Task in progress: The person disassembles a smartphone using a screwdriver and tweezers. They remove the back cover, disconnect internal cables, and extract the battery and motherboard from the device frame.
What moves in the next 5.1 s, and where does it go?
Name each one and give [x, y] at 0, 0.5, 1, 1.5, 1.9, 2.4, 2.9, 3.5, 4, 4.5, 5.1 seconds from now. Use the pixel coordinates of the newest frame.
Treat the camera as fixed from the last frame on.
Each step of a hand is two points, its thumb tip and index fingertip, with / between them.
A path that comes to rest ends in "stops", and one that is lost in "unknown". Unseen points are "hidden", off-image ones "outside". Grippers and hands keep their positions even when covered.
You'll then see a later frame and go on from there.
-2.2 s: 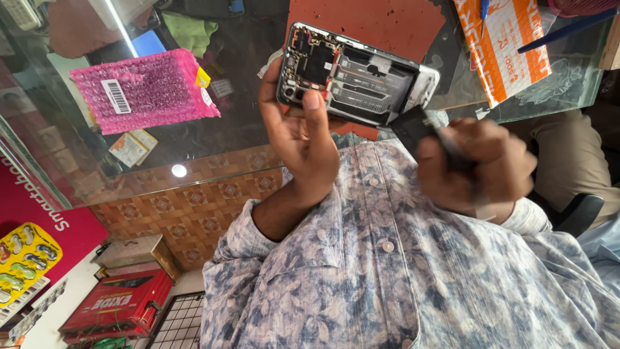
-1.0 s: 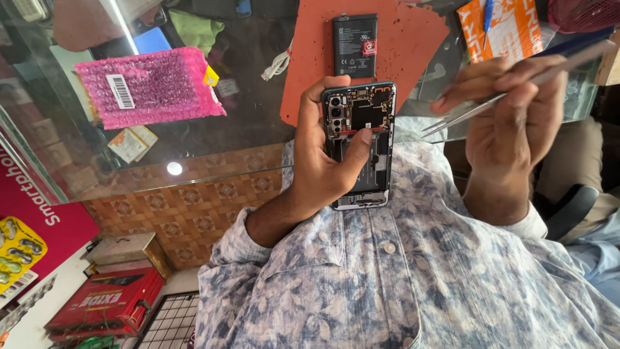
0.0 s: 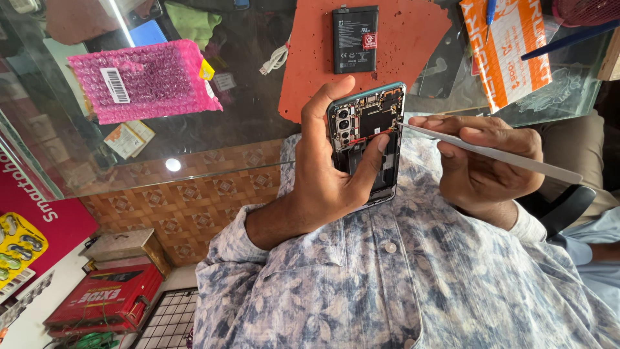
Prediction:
opened smartphone: [367, 145] [370, 144] [375, 148] [378, 148] [375, 148] [376, 148] [376, 141] [383, 145] [396, 149] stops
metal tweezers: [492, 153] [447, 184] [487, 174] [516, 166] [476, 186] [461, 192] [429, 195] [505, 167] [509, 159] [524, 177] [476, 197]
left hand: [381, 138]/[344, 89] [381, 138]/[348, 94] [389, 138]/[353, 87] [392, 139]/[362, 84] [389, 139]/[360, 87] [390, 141]/[361, 91] [388, 136]/[361, 99] [392, 127]/[371, 85] [413, 134]/[390, 88] [419, 146]/[401, 92] [413, 144]/[392, 96]
right hand: [449, 135]/[474, 121] [420, 147]/[441, 145] [450, 147]/[484, 138] [460, 146]/[490, 136] [433, 143]/[455, 146] [428, 145]/[444, 151] [409, 147]/[418, 146] [459, 145]/[478, 139] [472, 143]/[487, 133] [484, 157]/[511, 150] [447, 155]/[474, 166]

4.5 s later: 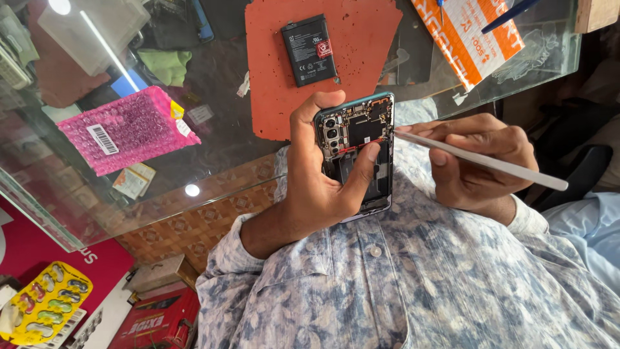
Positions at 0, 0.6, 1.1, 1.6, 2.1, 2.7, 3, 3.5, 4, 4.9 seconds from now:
metal tweezers: [480, 159] [438, 188] [445, 172] [419, 195] [454, 177] [470, 160] [473, 151] [484, 166] [485, 165] [483, 156]
left hand: [373, 148]/[338, 103] [365, 149]/[327, 110] [357, 147]/[320, 108] [361, 151]/[320, 116] [362, 154]/[319, 115] [364, 156]/[323, 113] [363, 156]/[320, 111] [360, 162]/[328, 113] [360, 159]/[331, 112] [361, 155]/[333, 105]
right hand: [438, 147]/[464, 134] [404, 151]/[428, 158] [407, 151]/[425, 141] [391, 152]/[416, 164] [411, 150]/[428, 146] [419, 143]/[440, 138] [418, 138]/[436, 130] [433, 149]/[440, 133] [438, 146]/[439, 133] [433, 136]/[441, 122]

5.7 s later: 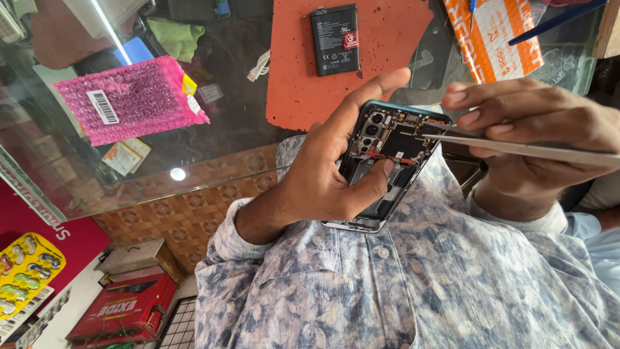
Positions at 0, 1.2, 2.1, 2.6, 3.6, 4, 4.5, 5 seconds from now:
opened smartphone: [387, 166] [389, 118] [393, 101] [391, 102] [390, 102] [386, 104] stops
metal tweezers: [528, 149] [462, 160] [441, 166] [431, 163] [415, 168] [430, 160] [421, 160] [410, 156]
left hand: [383, 165]/[392, 73] [384, 140]/[337, 57] [382, 139]/[326, 56] [379, 144]/[329, 61] [374, 140]/[328, 65] [371, 137]/[332, 57] [369, 136]/[332, 45] [368, 135]/[329, 46]
right hand: [476, 141]/[501, 125] [408, 150]/[433, 142] [412, 155]/[435, 159] [403, 148]/[430, 155] [390, 153]/[421, 160] [405, 147]/[431, 127] [419, 155]/[425, 150] [408, 157]/[410, 159]

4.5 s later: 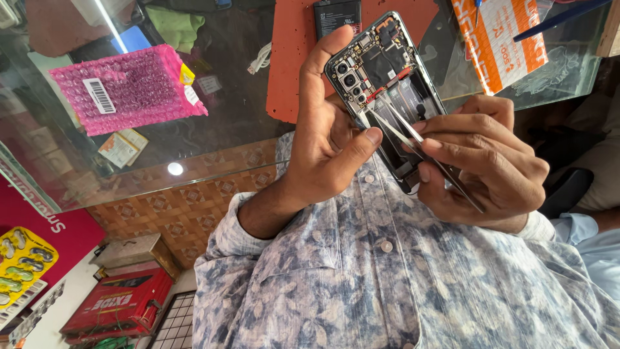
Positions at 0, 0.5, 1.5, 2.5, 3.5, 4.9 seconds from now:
opened smartphone: [392, 101] [391, 100] [386, 96] [388, 93] [385, 96] [410, 168]
metal tweezers: [426, 155] [415, 151] [403, 148] [404, 144] [425, 149] [505, 118]
left hand: [373, 129]/[337, 33] [373, 128]/[334, 35] [365, 121]/[329, 35] [366, 121]/[326, 40] [373, 129]/[336, 58] [365, 175]/[357, 65]
right hand: [424, 150]/[431, 144] [412, 152]/[415, 154] [407, 141]/[412, 151] [412, 139]/[414, 147] [436, 140]/[435, 138] [541, 156]/[527, 128]

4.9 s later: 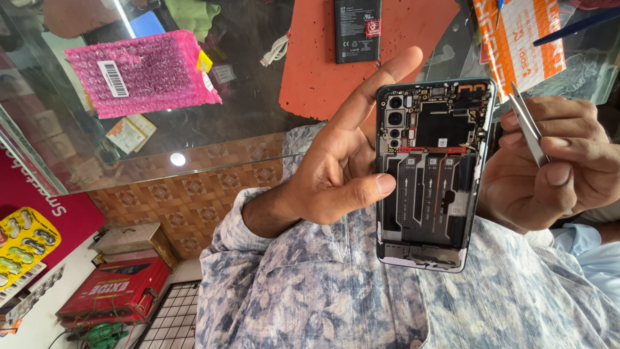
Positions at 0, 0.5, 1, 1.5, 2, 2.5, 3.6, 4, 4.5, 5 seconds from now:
opened smartphone: [431, 172] [421, 159] [403, 161] [405, 162] [411, 162] [415, 168] [392, 162] stops
metal tweezers: [529, 128] [533, 115] [576, 151] [579, 144] [578, 179] [582, 163] [563, 135] [566, 128] [566, 89] [563, 95]
left hand: [386, 175]/[386, 65] [382, 169]/[390, 57] [392, 150]/[408, 62] [405, 149]/[422, 81] [411, 156]/[424, 94] [408, 168]/[430, 101] [387, 158]/[395, 96] [391, 163]/[404, 98] [393, 158]/[407, 98] [392, 154]/[409, 97]
right hand: [563, 168]/[551, 140] [564, 163]/[555, 129] [558, 150]/[576, 124] [567, 145]/[572, 124] [538, 184]/[553, 157] [556, 145]/[576, 133] [504, 114]/[537, 118] [502, 118]/[519, 119] [502, 123]/[524, 107] [498, 128]/[521, 110]

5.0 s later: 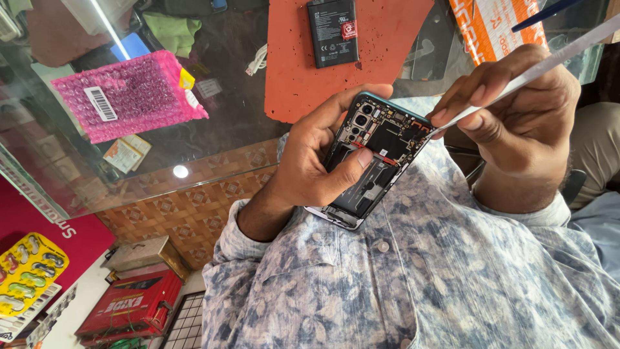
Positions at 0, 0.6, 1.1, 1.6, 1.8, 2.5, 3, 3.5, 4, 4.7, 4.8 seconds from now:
metal tweezers: [528, 76] [526, 90] [520, 100] [516, 99] [515, 98] [514, 97] [516, 109] [512, 129] [513, 133] [512, 135] [516, 148]
left hand: [368, 152]/[377, 94] [368, 154]/[378, 96] [368, 153]/[377, 96] [369, 161]/[372, 98] [367, 161]/[372, 98] [365, 157]/[369, 91] [407, 194]/[340, 65] [412, 165]/[344, 61] [402, 175]/[349, 71] [406, 169]/[352, 74] [408, 168]/[353, 78]
right hand: [468, 116]/[489, 95] [476, 121]/[496, 100] [481, 125]/[504, 102] [481, 120]/[502, 95] [483, 123]/[502, 96] [481, 116]/[499, 93] [481, 121]/[501, 98] [469, 132]/[501, 112] [460, 133]/[484, 121] [461, 139]/[478, 128] [465, 139]/[487, 131]

